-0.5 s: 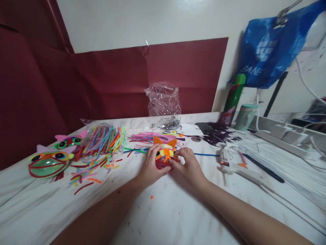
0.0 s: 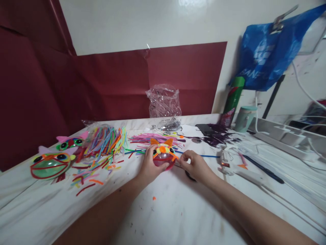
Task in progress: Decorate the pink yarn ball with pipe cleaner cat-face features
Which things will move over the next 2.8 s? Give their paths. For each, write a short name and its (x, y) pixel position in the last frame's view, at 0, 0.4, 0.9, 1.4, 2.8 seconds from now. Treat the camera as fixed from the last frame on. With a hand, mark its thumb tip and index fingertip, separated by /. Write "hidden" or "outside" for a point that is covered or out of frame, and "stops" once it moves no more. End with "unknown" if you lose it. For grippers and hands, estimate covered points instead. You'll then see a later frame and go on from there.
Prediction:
white hot glue gun: (231, 165) (230, 165) (229, 165) (237, 151) (194, 171)
short bent orange pipe cleaner: (174, 157) (196, 179) (196, 179) (196, 179) hidden
right hand: (181, 160)/(183, 165) (199, 140)/(196, 145) (241, 173)/(240, 174) (232, 154)/(229, 155) (197, 184)/(191, 183)

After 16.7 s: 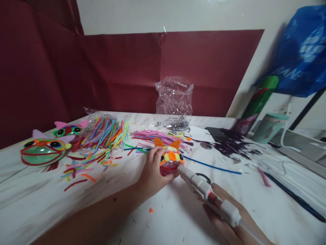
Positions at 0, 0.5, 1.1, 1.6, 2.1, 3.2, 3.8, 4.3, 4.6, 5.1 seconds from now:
pink cat-face ball with orange ears: (171, 161) (171, 160) (169, 159) (164, 156) (165, 154) (158, 160) (159, 161) stops
white hot glue gun: (209, 193) (210, 192) (218, 192) (233, 184) (253, 190) (236, 194) stops
short bent orange pipe cleaner: hidden hidden (203, 195) (203, 195) (203, 195) (191, 182) (161, 166) stops
left hand: (176, 171)/(168, 151) (176, 172)/(168, 150) (174, 169)/(165, 149) (166, 163)/(161, 146) (168, 161)/(161, 144) (161, 169)/(155, 150) (163, 172)/(157, 152) (161, 172)/(159, 153) (162, 174)/(160, 153) (158, 166)/(159, 152)
right hand: (211, 203)/(205, 203) (207, 202)/(208, 207) (212, 208)/(206, 197) (249, 194)/(236, 189) (230, 198)/(226, 205) (193, 183)/(196, 190) (167, 168)/(168, 172) stops

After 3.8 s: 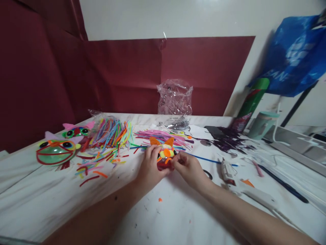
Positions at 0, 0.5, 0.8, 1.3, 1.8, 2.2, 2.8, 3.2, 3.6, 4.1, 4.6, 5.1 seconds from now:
left hand: (169, 166)/(163, 149) (167, 166)/(165, 149) (168, 168)/(166, 149) (165, 160)/(165, 148) (166, 160)/(165, 149) (165, 159)/(164, 148) (165, 160)/(164, 148) (164, 159)/(164, 148) (164, 160)/(164, 149) (163, 160)/(165, 148) (164, 159)/(162, 149) (162, 157)/(161, 149)
right hand: (173, 162)/(174, 166) (174, 162)/(174, 165) (174, 162)/(175, 166) (174, 162)/(175, 165) (172, 160)/(175, 165) (174, 155)/(178, 161) (171, 159)/(180, 161) (170, 160)/(173, 148) (170, 161)/(171, 151) (170, 160)/(172, 151) (169, 162)/(173, 151) (173, 156)/(172, 151)

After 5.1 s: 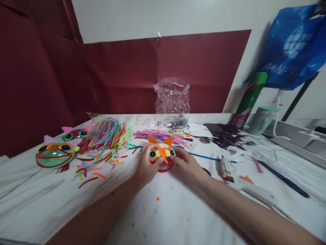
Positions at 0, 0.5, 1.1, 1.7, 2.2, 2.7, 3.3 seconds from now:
short bent orange pipe cleaner: (165, 159) (164, 158) (164, 158) (165, 158) (161, 159) (163, 163) (159, 155)
left hand: (159, 157)/(158, 149) (160, 157)/(159, 148) (156, 152)/(160, 149) (161, 159)/(161, 148) (156, 151)/(156, 145) (163, 164)/(156, 148) (156, 153)/(154, 146)
right hand: (170, 156)/(169, 150) (167, 160)/(169, 150) (166, 159)/(169, 150) (166, 158)/(169, 151) (169, 160)/(169, 149) (169, 160)/(169, 149) (181, 145)/(179, 142)

